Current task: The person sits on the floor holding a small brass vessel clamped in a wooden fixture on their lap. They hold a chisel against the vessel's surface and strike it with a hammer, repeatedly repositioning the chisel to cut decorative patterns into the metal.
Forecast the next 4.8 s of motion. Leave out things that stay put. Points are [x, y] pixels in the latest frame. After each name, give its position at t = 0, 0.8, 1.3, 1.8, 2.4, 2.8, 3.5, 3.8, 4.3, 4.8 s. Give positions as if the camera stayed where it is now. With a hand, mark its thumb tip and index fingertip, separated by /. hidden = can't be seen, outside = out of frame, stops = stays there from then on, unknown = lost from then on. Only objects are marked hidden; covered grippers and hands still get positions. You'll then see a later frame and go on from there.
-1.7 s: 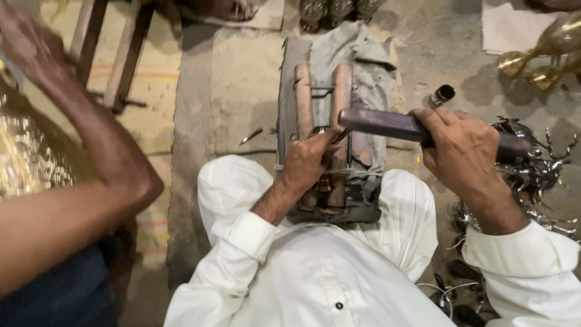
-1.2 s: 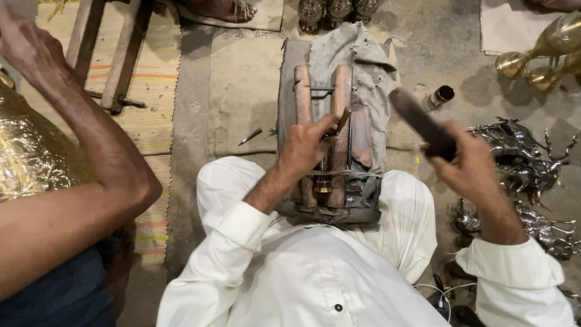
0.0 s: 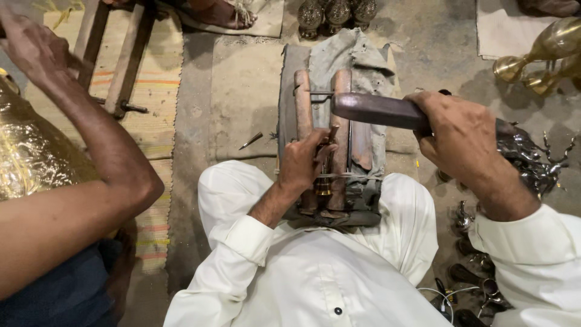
dark wooden striking stick: [419, 115] [424, 129] [431, 126] [461, 128] [426, 143] [432, 137] [332, 133] [358, 127] [427, 158] [432, 152]
small engraving chisel: [330, 139] [318, 153] [332, 142] [331, 140] [324, 140] [323, 145] [284, 132] [299, 129] [357, 133] [356, 132]
left hand: [335, 145]/[329, 131] [332, 151]/[326, 141] [337, 145]/[332, 137] [336, 146]/[331, 130] [332, 146]/[323, 132] [328, 143]/[323, 134] [299, 146]/[291, 134] [318, 141]/[312, 125] [345, 142]/[359, 123] [344, 140]/[352, 127]
right hand: [420, 127]/[410, 101] [409, 124]/[404, 115] [433, 135]/[424, 119] [442, 131]/[462, 108] [421, 152]/[416, 127] [426, 144]/[417, 122] [316, 146]/[328, 127] [342, 145]/[348, 131] [405, 158]/[417, 145] [430, 166]/[430, 137]

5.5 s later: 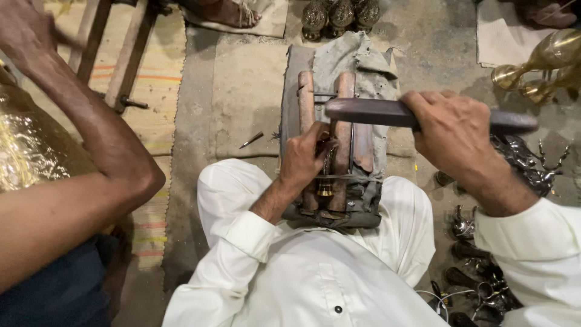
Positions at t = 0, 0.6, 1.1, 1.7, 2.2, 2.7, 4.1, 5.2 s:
dark wooden striking stick: [428, 116] [434, 126] [440, 140] [445, 144] [435, 126] [367, 133] [400, 101] [409, 109]
small engraving chisel: [329, 138] [305, 130] [340, 136] [344, 134] [338, 137] [288, 137] [301, 155] [311, 160]
left hand: [337, 138]/[328, 126] [327, 137]/[318, 127] [336, 146]/[341, 129] [335, 147]/[346, 126] [337, 145]/[341, 127] [302, 153]/[296, 139] [324, 159]/[312, 153] [327, 161]/[316, 149]
right hand: [418, 117]/[411, 103] [423, 133]/[412, 114] [434, 145]/[428, 120] [441, 155]/[447, 131] [434, 138]/[435, 106] [350, 146]/[357, 131] [375, 106]/[359, 94] [388, 114]/[367, 100]

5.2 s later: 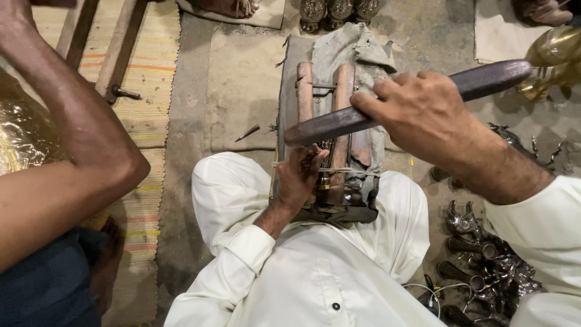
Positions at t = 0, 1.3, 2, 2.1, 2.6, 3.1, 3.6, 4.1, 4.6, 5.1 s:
dark wooden striking stick: [409, 103] [444, 135] [419, 143] [414, 140] [407, 131] [435, 140] [432, 150] [431, 164] [422, 173] [431, 171]
small engraving chisel: [309, 154] [335, 140] [315, 135] [317, 138] [319, 140] [336, 141] [347, 136] [357, 142] stops
left hand: [325, 155]/[313, 143] [328, 150]/[334, 131] [327, 148]/[318, 139] [327, 150]/[317, 140] [330, 150]/[321, 140] [331, 149]/[333, 131] [340, 149]/[344, 133] [343, 154]/[352, 138] [343, 156]/[354, 138] [343, 159]/[353, 143]
right hand: [387, 108]/[366, 94] [437, 139]/[430, 117] [415, 158]/[416, 135] [408, 151]/[407, 129] [402, 134]/[398, 113] [429, 147]/[423, 125] [427, 158]/[428, 132] [416, 171]/[428, 151] [410, 181]/[422, 167] [416, 184]/[425, 163]

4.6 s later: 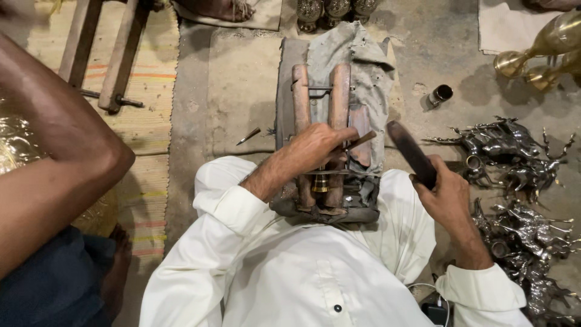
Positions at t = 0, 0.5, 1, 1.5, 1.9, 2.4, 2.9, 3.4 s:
dark wooden striking stick: [426, 171] [435, 168] [434, 173] [420, 171] [333, 132] [368, 125] [397, 123] [425, 123]
small engraving chisel: [355, 144] [359, 145] [359, 150] [323, 124] [287, 139] [306, 131] [315, 142] [334, 136]
left hand: [344, 156]/[353, 138] [344, 159]/[353, 143] [338, 155]/[359, 141] [327, 137]/[329, 120] [300, 158]/[293, 144] [319, 147]/[312, 136] [326, 148]/[316, 137] [333, 144]/[333, 127]
right hand: [414, 179]/[425, 165] [420, 182]/[428, 161] [416, 176]/[428, 160] [401, 175]/[409, 159] [318, 139]/[332, 125] [349, 140]/[353, 127] [388, 124]/[389, 105] [418, 129]/[412, 108]

